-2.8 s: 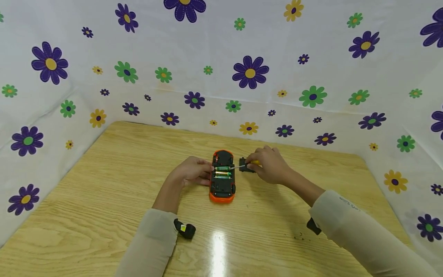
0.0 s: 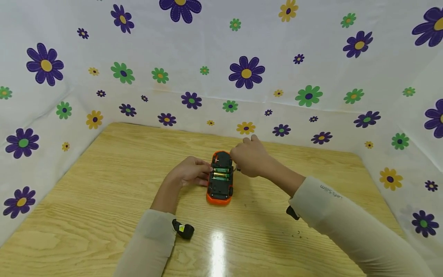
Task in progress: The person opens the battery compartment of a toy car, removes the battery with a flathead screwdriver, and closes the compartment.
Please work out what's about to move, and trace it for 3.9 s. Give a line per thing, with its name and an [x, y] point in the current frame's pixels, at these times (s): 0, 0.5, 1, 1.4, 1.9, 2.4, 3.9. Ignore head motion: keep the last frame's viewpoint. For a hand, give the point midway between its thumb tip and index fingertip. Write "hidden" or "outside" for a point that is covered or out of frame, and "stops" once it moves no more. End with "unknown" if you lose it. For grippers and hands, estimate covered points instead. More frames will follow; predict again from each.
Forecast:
yellow-handled screwdriver: [235, 169] [248, 166] [252, 169] [253, 166] [238, 174] hidden [251, 166]

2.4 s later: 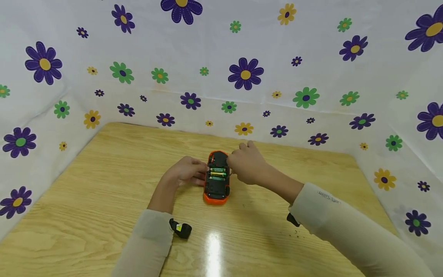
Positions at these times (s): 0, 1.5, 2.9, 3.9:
yellow-handled screwdriver: hidden [251, 167] [270, 176] [269, 179]
right hand: [235, 171] [245, 169] [263, 168] [265, 171]

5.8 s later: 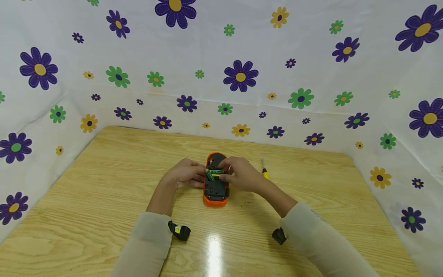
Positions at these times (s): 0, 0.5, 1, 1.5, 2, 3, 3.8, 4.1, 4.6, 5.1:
green AA battery: [210, 176] [210, 176] [210, 176] [211, 174] [226, 171] [242, 175] [241, 175] hidden hidden hidden
right hand: [220, 172] [212, 176] [211, 176] [212, 175] [228, 173] [243, 176] [244, 175] [241, 171] [229, 171] [220, 175]

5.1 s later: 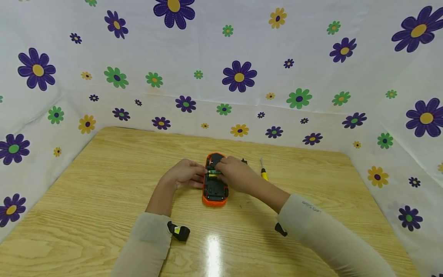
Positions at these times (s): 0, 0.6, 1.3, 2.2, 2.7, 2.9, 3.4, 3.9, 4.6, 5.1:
green and gold AA battery: [213, 175] [212, 175] [212, 175] [212, 174] [213, 173] [216, 173] [228, 168] [238, 170] [242, 178] [241, 178]
right hand: [219, 175] [217, 177] [217, 177] [218, 172] [219, 172] [221, 172] [232, 170] [242, 171] [247, 179] [245, 179]

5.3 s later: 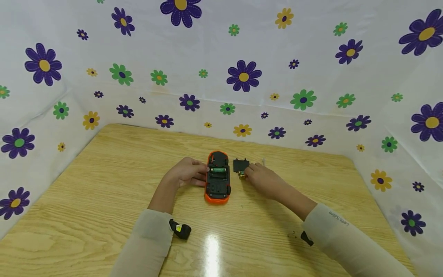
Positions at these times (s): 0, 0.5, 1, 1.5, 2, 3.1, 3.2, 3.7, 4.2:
green AA battery: [218, 170] [218, 170] [218, 170] [216, 170] [216, 170] [222, 169] [224, 170] [240, 176] [245, 180]
right hand: [247, 178] [247, 174] [232, 170] [221, 170] [219, 170] [226, 168] [229, 169] [241, 175] [249, 181]

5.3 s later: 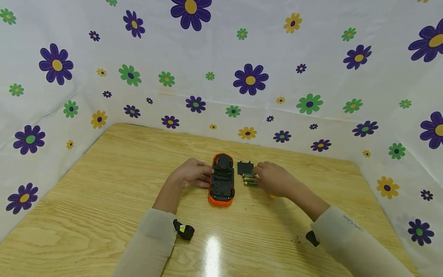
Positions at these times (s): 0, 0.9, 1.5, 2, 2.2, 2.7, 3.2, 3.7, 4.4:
black battery cover: [245, 168] [245, 168] [245, 168] [247, 165] [248, 164] [251, 158] [247, 159] [245, 159] [233, 164]
right hand: [255, 178] [252, 159] [249, 164] [251, 161] [253, 158] [258, 153] [255, 153] [252, 154] [240, 158]

